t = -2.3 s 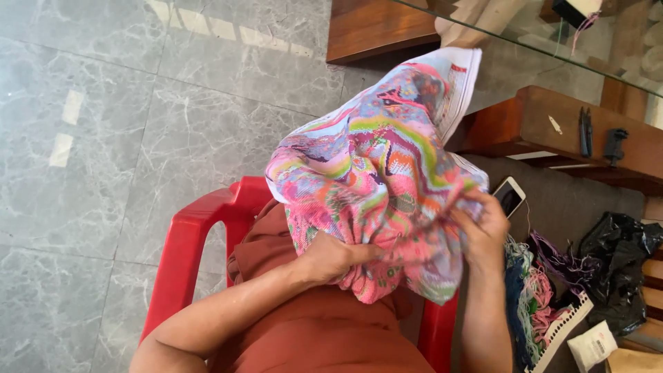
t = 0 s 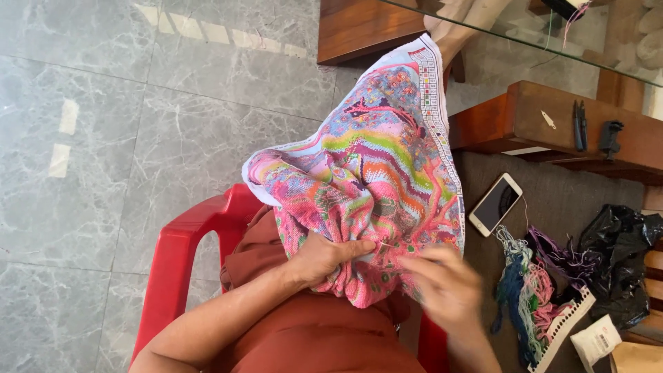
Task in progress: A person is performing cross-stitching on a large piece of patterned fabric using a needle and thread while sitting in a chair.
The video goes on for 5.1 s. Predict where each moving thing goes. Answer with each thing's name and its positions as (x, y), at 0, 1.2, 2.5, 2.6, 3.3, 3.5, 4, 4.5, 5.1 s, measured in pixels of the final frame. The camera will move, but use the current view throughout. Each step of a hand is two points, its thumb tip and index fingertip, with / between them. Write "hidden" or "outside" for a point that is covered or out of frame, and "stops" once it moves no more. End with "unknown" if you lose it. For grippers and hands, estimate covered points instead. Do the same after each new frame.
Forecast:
needle with pink thread: (390, 247) (382, 242) (380, 241) (380, 241) (391, 247) (384, 251) (379, 252) (378, 251) (478, 372)
left hand: (374, 243)/(377, 222) (373, 247)/(373, 244) (372, 240)/(374, 229) (373, 241)/(373, 234) (377, 252)/(373, 247) (381, 255)/(382, 245) (361, 268)/(373, 261) (352, 261)/(371, 254) (381, 257)/(356, 259)
right hand: (418, 265)/(410, 261) (395, 246)/(385, 241) (390, 247)/(385, 238) (390, 247)/(385, 238) (395, 249)/(395, 244) (391, 252)/(391, 246) (389, 251)/(386, 249) (387, 256)/(386, 262) (505, 351)/(509, 348)

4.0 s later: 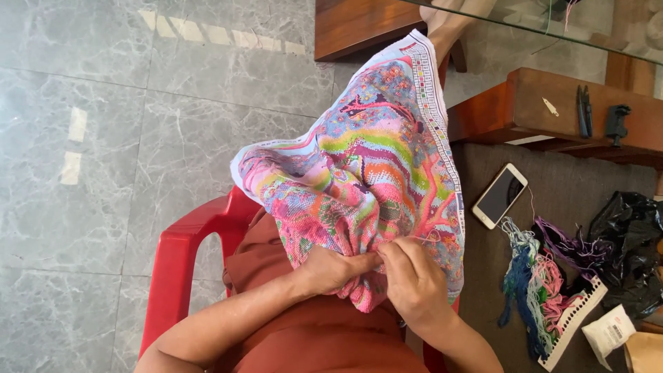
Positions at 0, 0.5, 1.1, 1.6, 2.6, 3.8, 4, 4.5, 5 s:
needle with pink thread: (377, 249) (377, 247) (487, 365) (402, 262) (390, 249) stops
left hand: (363, 265)/(375, 257) (354, 258)/(373, 250) (380, 253)/(355, 256) (384, 255)/(383, 250) (386, 257)/(392, 250) (378, 248)/(370, 250) (378, 248)/(369, 250) (384, 258)/(382, 255) (386, 254)/(381, 254)
right hand: (387, 247)/(384, 246) (385, 252)/(384, 259) (514, 344)/(518, 341) (421, 272)/(415, 268) (407, 249)/(396, 247) (397, 250)/(392, 245) stops

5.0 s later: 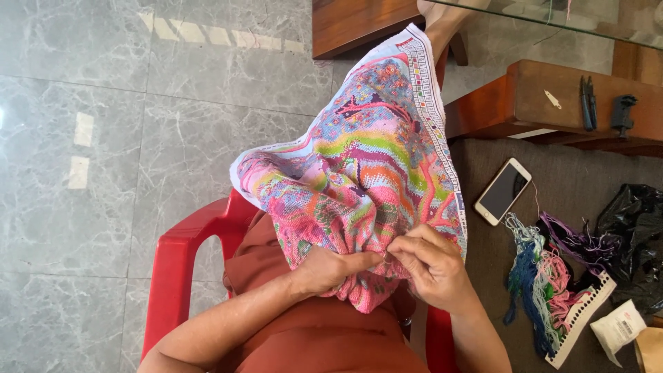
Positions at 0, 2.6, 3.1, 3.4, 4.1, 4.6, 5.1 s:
needle with pink thread: (385, 254) (611, 208) (389, 253) (392, 248) (389, 259) (388, 259) (412, 246)
left hand: (382, 255)/(378, 255) (378, 258)/(365, 265) (383, 255)/(381, 248) (382, 255)/(377, 252) (386, 253)/(388, 249) stops
right hand: (395, 252)/(390, 246) outside/(639, 273) (405, 261)/(396, 253) (400, 257)/(397, 248) (398, 263)/(394, 257) (394, 267)/(392, 262) (418, 253)/(418, 247)

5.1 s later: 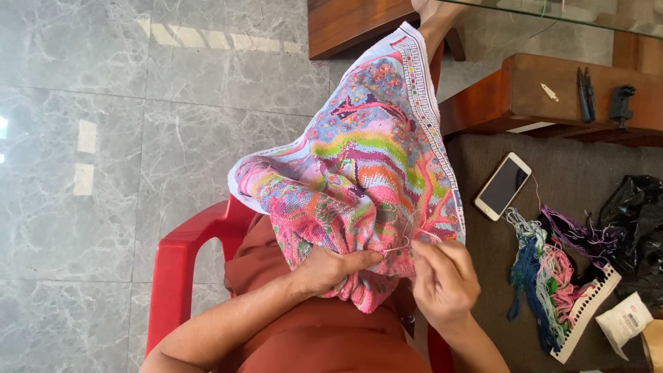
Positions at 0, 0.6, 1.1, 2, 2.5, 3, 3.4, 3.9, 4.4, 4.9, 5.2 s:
needle with pink thread: (409, 243) (389, 252) (389, 251) (388, 244) (383, 242) (385, 244) (384, 244) (385, 244) (380, 242) (386, 241) (386, 241)
left hand: (381, 256)/(381, 248) (382, 257)/(383, 254) (383, 262)/(386, 252) (378, 246)/(379, 237) (370, 245)/(370, 240) (371, 248)/(372, 242) (372, 247)/(376, 243) (372, 247)/(376, 244) (371, 243)/(373, 240) (379, 246)/(380, 239) (372, 245)/(374, 238)
right hand: (415, 250)/(415, 245) (400, 255)/(394, 251) (405, 258)/(393, 255) (394, 250)/(392, 247) (389, 252)/(388, 247) (390, 254)/(390, 250) (388, 255)/(389, 252) (388, 253)/(390, 251) (385, 250)/(386, 248) (389, 252)/(392, 245) (391, 252)/(389, 245)

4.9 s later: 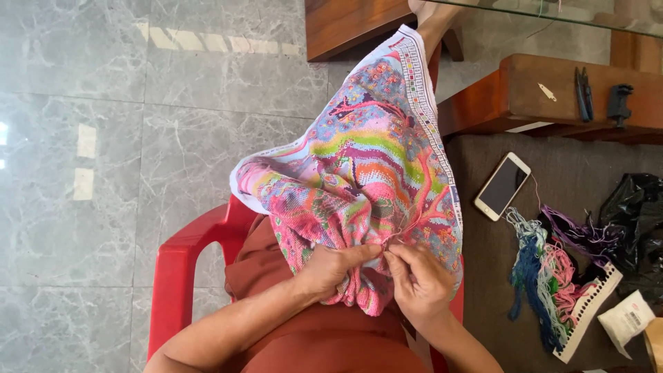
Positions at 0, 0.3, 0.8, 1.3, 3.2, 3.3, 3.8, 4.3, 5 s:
needle with pink thread: (385, 243) (385, 243) (384, 244) (383, 244) (652, 136) (617, 137) (393, 252) stops
left hand: (379, 248)/(380, 241) (372, 247)/(374, 240) (374, 246)/(375, 245) (374, 246)/(372, 244) (384, 266)/(380, 265) (382, 264)/(378, 269) (381, 256)/(381, 255) (383, 255)/(383, 251) (383, 255)/(382, 257)
right hand: (389, 254)/(391, 248) (391, 255)/(389, 248) (391, 257)/(387, 251) (389, 256)/(383, 254) outside outside/(660, 156) (404, 263)/(399, 253) stops

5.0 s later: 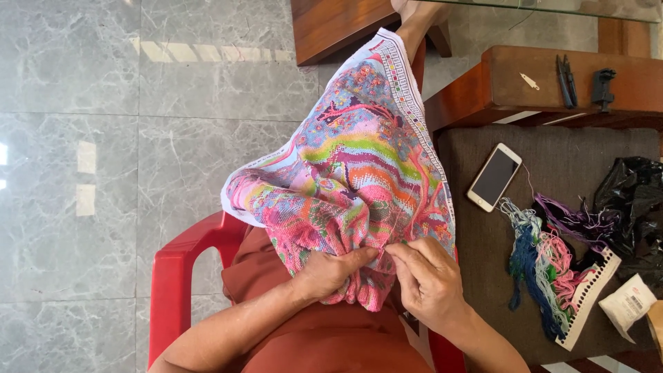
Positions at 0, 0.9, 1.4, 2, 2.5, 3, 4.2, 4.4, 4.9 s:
needle with pink thread: (383, 247) (384, 246) (385, 246) (382, 243) (383, 244) (381, 243) (376, 244) (375, 246) (458, 356)
left hand: (375, 249)/(374, 251) (376, 251)/(374, 251) (379, 251)/(380, 250) (374, 244)/(378, 237) (375, 245)/(375, 242) (376, 248)/(372, 247) (344, 253)/(376, 252) (350, 257)/(379, 251) (340, 252)/(379, 254)
right hand: (396, 253)/(389, 247) (400, 251)/(390, 247) (401, 251)/(389, 249) (396, 248)/(389, 243) (395, 251)/(387, 243) (398, 249)/(388, 245) (388, 248)/(380, 244) (382, 249)/(382, 244) outside/(428, 358)

